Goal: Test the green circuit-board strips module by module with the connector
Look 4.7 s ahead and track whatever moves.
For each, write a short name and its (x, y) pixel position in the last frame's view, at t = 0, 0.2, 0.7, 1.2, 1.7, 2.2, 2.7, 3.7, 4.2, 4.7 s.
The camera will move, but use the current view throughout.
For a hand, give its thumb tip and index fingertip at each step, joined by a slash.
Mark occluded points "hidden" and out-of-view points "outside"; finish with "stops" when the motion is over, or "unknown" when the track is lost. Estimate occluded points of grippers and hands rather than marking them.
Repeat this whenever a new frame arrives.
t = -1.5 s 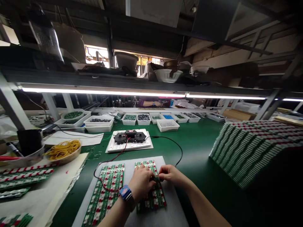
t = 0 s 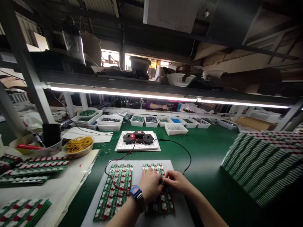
small test connector with red and black wires: (162, 181) (163, 181) (163, 181) (166, 184) (165, 187) (164, 186) (165, 189) (165, 189) (169, 195) (168, 196)
left hand: (162, 186)/(162, 183) (162, 185)/(163, 183) (162, 185)/(162, 183) (163, 188)/(164, 187) (163, 193)/(164, 191) (162, 192)/(163, 191) (162, 191)/(164, 190) (162, 191)/(164, 190) (164, 200)/(167, 198) (166, 201)/(167, 199)
right hand: (164, 180)/(166, 182) (165, 181)/(166, 183) (167, 182)/(166, 183) (169, 185)/(168, 185) (170, 190)/(168, 189) (166, 189)/(168, 187) (167, 189)/(167, 188) (169, 186)/(170, 191) (172, 195)/(170, 196) (170, 194)/(173, 198)

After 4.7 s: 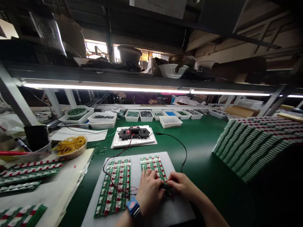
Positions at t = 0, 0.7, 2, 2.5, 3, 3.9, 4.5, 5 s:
small test connector with red and black wires: (166, 185) (165, 186) (168, 187) (168, 193) (167, 193) (168, 190) (169, 190) (164, 188)
left hand: (164, 190)/(165, 187) (163, 190)/(167, 189) (164, 190)/(166, 189) (167, 199)/(167, 197) (166, 198)/(167, 197) (166, 196)/(167, 193) (166, 194)/(167, 192) (160, 193)/(162, 191)
right hand: (168, 183)/(171, 186) (167, 183)/(170, 186) (171, 185)/(171, 187) (172, 193)/(172, 195) (168, 189)/(172, 194) (168, 187)/(172, 194) (170, 189)/(170, 193) (168, 187)/(166, 190)

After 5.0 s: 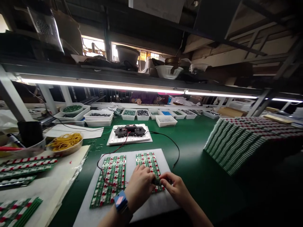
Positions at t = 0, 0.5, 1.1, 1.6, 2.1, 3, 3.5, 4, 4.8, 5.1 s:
small test connector with red and black wires: (157, 181) (153, 186) (153, 188) (151, 187) (152, 186) (153, 186) (154, 184) (151, 179) stops
left hand: (153, 185)/(155, 184) (148, 192)/(152, 188) (148, 193)/(153, 190) (148, 194)/(153, 189) (148, 196)/(154, 188) (148, 196)/(153, 189) (147, 191)/(152, 187) (146, 183)/(151, 178) stops
right hand: (161, 180)/(159, 183) (157, 186)/(155, 185) (157, 185)/(155, 189) (153, 184)/(156, 187) (154, 181)/(156, 187) (156, 183)/(156, 187) (156, 181)/(156, 185) (155, 176)/(154, 179) (155, 177)/(155, 181) (155, 178)/(157, 182)

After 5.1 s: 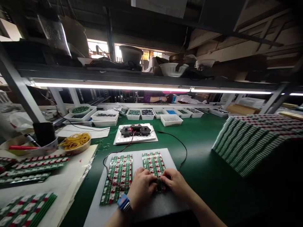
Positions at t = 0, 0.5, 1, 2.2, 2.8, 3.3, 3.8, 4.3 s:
small test connector with red and black wires: (159, 180) (157, 180) (158, 181) (158, 176) (157, 174) stops
left hand: (154, 184)/(159, 180) (155, 185)/(158, 183) (156, 187)/(156, 181) (153, 179)/(156, 179) (153, 178)/(157, 174) stops
right hand: (162, 178)/(164, 182) (160, 179)/(163, 180) (164, 182)/(162, 181) (161, 175)/(159, 177) (161, 173)/(160, 175) (159, 171)/(162, 175) stops

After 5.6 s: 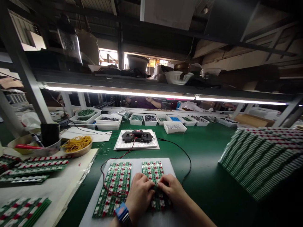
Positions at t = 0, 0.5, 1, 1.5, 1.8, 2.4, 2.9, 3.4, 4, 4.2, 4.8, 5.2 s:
small test connector with red and black wires: (156, 187) (156, 182) (155, 180) (154, 180) (153, 178) (153, 174) (153, 174) (153, 175) (153, 175) (153, 174) (153, 174) (153, 168)
left hand: (152, 190)/(155, 189) (152, 184)/(154, 186) (151, 184)/(155, 180) (151, 183)/(154, 182) (150, 184)/(154, 181) (148, 178)/(152, 177) (149, 178)/(152, 177) (149, 178)/(152, 178) (148, 178)/(151, 178) (149, 178)/(152, 177) (149, 178)/(151, 178) (150, 171)/(151, 171)
right hand: (159, 184)/(160, 189) (159, 179)/(159, 183) (158, 178)/(158, 182) (155, 176)/(158, 181) (154, 176)/(157, 180) (155, 171)/(155, 176) (155, 171)/(156, 176) (156, 172)/(156, 176) (156, 171)/(156, 176) (156, 171)/(156, 176) (156, 171)/(155, 176) (156, 166)/(155, 170)

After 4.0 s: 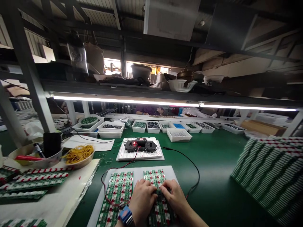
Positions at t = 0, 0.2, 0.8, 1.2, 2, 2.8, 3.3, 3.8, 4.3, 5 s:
small test connector with red and black wires: (159, 190) (159, 189) (159, 189) (158, 182) (157, 184) (156, 183) (157, 184) (157, 183) (157, 178) (156, 179)
left hand: (154, 194)/(157, 194) (154, 194)/(157, 193) (154, 194)/(156, 194) (155, 186)/(156, 185) (155, 186)/(156, 185) (153, 187)/(156, 186) (153, 186)/(156, 185) (153, 186)/(156, 185) (153, 180)/(155, 178) (153, 181)/(155, 179)
right hand: (162, 186)/(162, 192) (162, 186)/(163, 192) (162, 186)/(161, 191) (162, 180)/(160, 185) (160, 181)/(159, 186) (159, 178)/(160, 185) (159, 180)/(159, 185) (160, 180)/(159, 185) (160, 175)/(158, 179) (159, 175)/(158, 180)

